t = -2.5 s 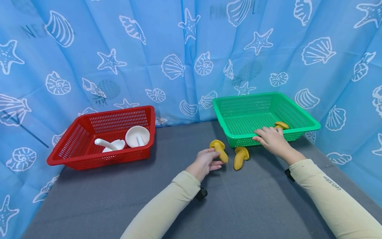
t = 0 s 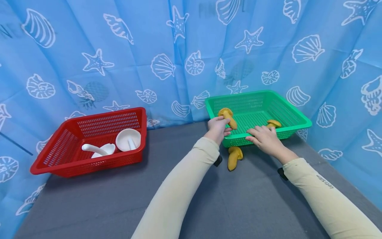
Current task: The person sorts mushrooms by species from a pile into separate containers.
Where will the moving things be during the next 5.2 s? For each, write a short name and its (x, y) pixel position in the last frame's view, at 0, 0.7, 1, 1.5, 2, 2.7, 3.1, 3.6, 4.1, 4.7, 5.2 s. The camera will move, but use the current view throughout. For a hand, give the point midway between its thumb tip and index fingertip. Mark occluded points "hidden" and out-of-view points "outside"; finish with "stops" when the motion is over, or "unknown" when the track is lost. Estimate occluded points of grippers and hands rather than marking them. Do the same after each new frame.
yellow mushroom: (229, 118) (239, 133) stops
yellow mushroom: (234, 158) (234, 158) (234, 158) (234, 158) (234, 158) (234, 158) (234, 158) (234, 158) (233, 158) (223, 157) (215, 155)
left hand: (230, 118) (229, 120) (227, 125) (223, 137) (225, 147) (230, 154) (233, 156) (235, 158) (235, 158) (224, 157) (217, 156)

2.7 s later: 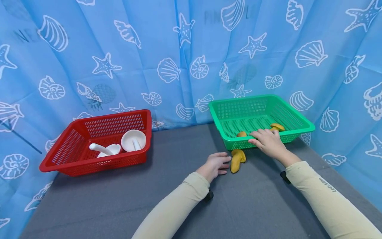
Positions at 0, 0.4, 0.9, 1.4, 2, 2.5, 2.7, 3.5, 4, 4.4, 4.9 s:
yellow mushroom: (237, 160) (237, 160) (237, 160) (236, 160) (226, 159) (218, 157) (215, 153) (213, 139) (221, 131) (227, 125) (229, 122)
left hand: (233, 156) (235, 158) (238, 161) (238, 160) (227, 159) (220, 158) (217, 154) (214, 140) (223, 132) (229, 127) (230, 124)

